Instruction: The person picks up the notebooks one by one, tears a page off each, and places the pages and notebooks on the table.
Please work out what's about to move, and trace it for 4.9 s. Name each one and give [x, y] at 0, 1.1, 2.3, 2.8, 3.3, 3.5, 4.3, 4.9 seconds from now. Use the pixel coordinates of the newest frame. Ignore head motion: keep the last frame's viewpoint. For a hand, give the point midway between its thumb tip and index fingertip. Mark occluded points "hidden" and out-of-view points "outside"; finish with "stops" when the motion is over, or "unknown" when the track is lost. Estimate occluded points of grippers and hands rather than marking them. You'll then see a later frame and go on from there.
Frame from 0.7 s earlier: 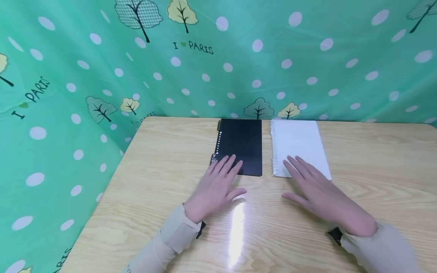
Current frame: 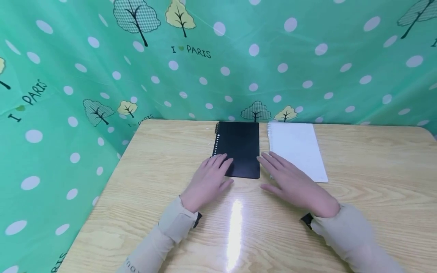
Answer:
left hand: [230, 170] [225, 170] [223, 169] [223, 169] stops
right hand: [258, 172] [247, 169] [248, 172] [250, 173] [250, 173] [249, 173] [247, 157] [255, 146]

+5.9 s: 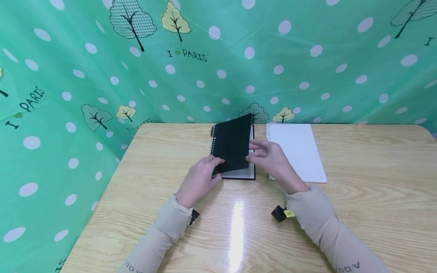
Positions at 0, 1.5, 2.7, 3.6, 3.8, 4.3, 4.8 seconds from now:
black spiral notebook: [232, 149] [227, 149] [222, 147] [218, 146] [216, 146] stops
left hand: [219, 168] [215, 165] [200, 151] [188, 151] [186, 150] [179, 149] [175, 149]
right hand: [247, 148] [220, 140] [203, 146] [195, 157] [195, 158] [194, 161] [195, 163]

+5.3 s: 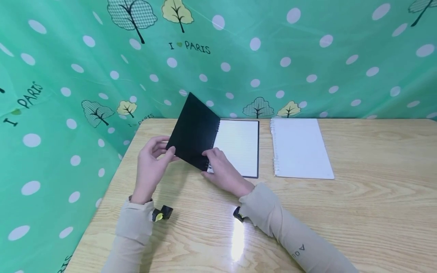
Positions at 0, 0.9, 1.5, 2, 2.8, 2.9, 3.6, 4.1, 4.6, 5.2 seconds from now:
left hand: [169, 144] [161, 151] [165, 158] [166, 163] [167, 166] [168, 165] [194, 139] [203, 134] [209, 138] [209, 141]
right hand: [199, 164] [204, 166] [205, 167] [206, 168] [207, 168] [207, 167] [230, 137] [242, 129] [245, 130] [247, 130]

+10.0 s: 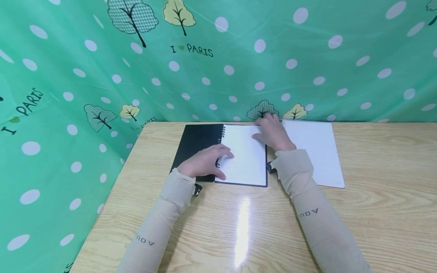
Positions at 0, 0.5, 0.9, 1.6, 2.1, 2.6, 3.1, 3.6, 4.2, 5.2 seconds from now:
left hand: [227, 169] [227, 168] [231, 151] [234, 137] [224, 136] [217, 139] [217, 138] unknown
right hand: [253, 130] [253, 127] [250, 129] [247, 130] [245, 134] [238, 141] [234, 145] [232, 147] [233, 149] [234, 158]

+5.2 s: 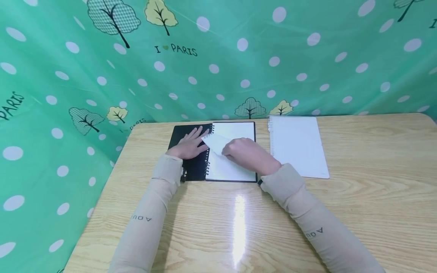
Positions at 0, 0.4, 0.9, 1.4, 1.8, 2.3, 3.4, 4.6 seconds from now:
white lined notebook page: [229, 157] [229, 157] [225, 160] [220, 168] [219, 180] [220, 191] [214, 205] [211, 226]
right hand: [222, 155] [225, 159] [222, 174] [219, 194] [222, 208] [225, 224] [220, 245] outside

